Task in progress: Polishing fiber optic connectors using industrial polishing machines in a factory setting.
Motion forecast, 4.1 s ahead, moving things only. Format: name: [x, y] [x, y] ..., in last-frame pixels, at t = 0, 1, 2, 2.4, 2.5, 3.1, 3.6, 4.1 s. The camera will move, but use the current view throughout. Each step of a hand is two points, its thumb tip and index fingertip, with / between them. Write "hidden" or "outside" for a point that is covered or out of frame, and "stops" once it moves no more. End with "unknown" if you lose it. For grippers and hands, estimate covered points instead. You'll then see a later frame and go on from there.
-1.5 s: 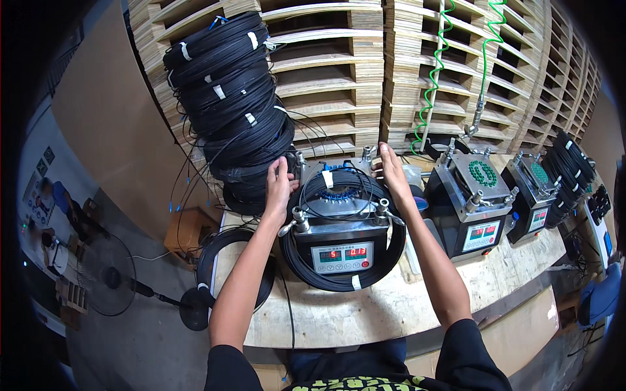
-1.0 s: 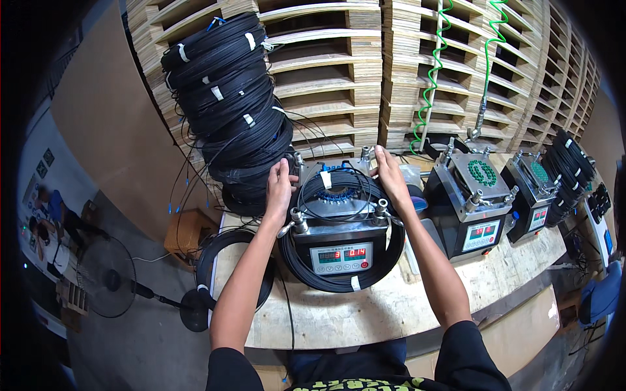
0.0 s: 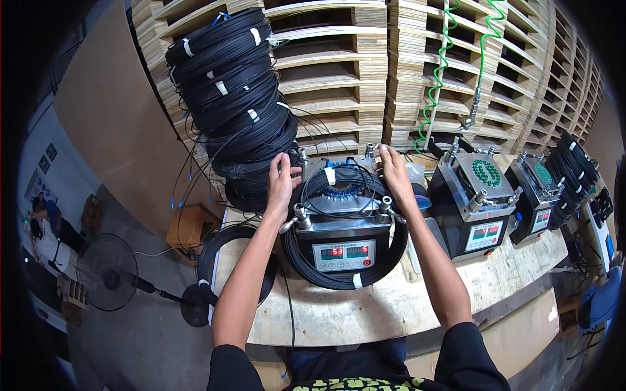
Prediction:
right hand: [383, 147]/[379, 149] [379, 148]/[379, 148] [383, 146]/[389, 141] [384, 146]/[380, 150] stops

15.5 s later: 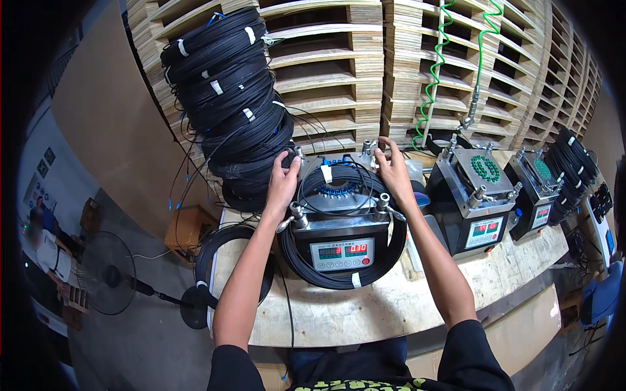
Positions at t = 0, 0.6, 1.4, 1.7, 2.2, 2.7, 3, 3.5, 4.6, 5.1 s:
metal clamp lever: [375, 149] [376, 147] [375, 146] [372, 145] [369, 143] [353, 149] stops
metal clamp lever: [292, 155] [292, 155] [292, 155] [292, 155] [292, 155] [297, 156] [294, 155] [296, 153] [312, 152] [312, 152]
left hand: [297, 159]/[285, 154] [296, 158]/[283, 152] [299, 162]/[302, 161] [297, 163]/[301, 161] [299, 165]/[302, 160] [301, 166]/[299, 157] [286, 153]/[279, 154] [293, 139]/[297, 149] [272, 168]/[289, 166] [284, 218]/[279, 220]
right hand: [376, 149]/[381, 138] [377, 147]/[380, 140] [369, 136]/[373, 147] [377, 137]/[375, 147] [362, 141]/[373, 129] [355, 147]/[347, 145] [370, 148]/[370, 124] [382, 165]/[378, 150] [388, 165]/[383, 151] [385, 167]/[378, 156]

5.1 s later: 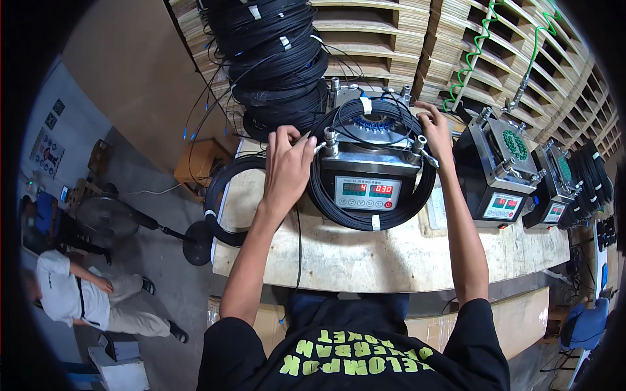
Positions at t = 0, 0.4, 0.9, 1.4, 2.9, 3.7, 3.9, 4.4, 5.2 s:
metal clamp lever: [318, 148] [346, 144] stops
metal clamp lever: [429, 158] [429, 158] [428, 159] [428, 158] [405, 150] stops
left hand: [315, 142]/[307, 146] [351, 148]/[332, 149] [353, 146]/[319, 115] [353, 151]/[319, 115] [354, 151]/[321, 118] [353, 151]/[320, 117] [328, 138]/[316, 114] [361, 98]/[355, 94] [360, 97]/[356, 93]
right hand: [422, 115]/[416, 103] [427, 112]/[424, 101] [432, 149]/[436, 152] [429, 165]/[430, 166] [391, 100]/[387, 104] [381, 92]/[384, 93] [375, 86]/[383, 89] [389, 95]/[392, 103] [387, 93]/[394, 101]

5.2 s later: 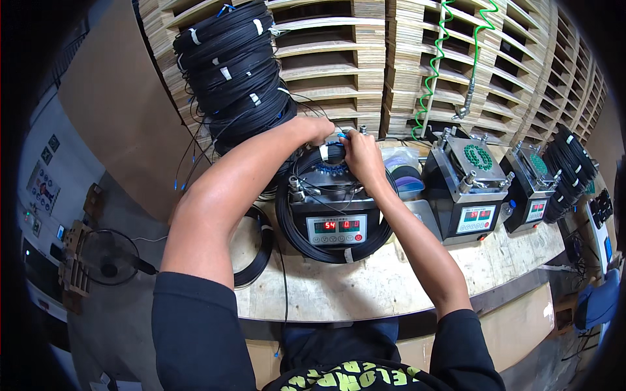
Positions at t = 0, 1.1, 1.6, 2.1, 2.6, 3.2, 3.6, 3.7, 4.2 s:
left hand: [319, 145]/[316, 141] [311, 143]/[313, 143] [313, 143]/[305, 142] [299, 171]/[295, 173] [285, 182]/[296, 181] [278, 200]/[276, 186] [289, 211]/[277, 191] [287, 207]/[276, 188] [280, 201]/[264, 176]
right hand: [340, 138]/[348, 143] [336, 141]/[345, 140] [336, 141]/[346, 140] [349, 155]/[358, 154] [366, 177]/[354, 179] [395, 194]/[392, 180] [381, 212]/[398, 186] [382, 211]/[401, 183] [389, 210]/[407, 178]

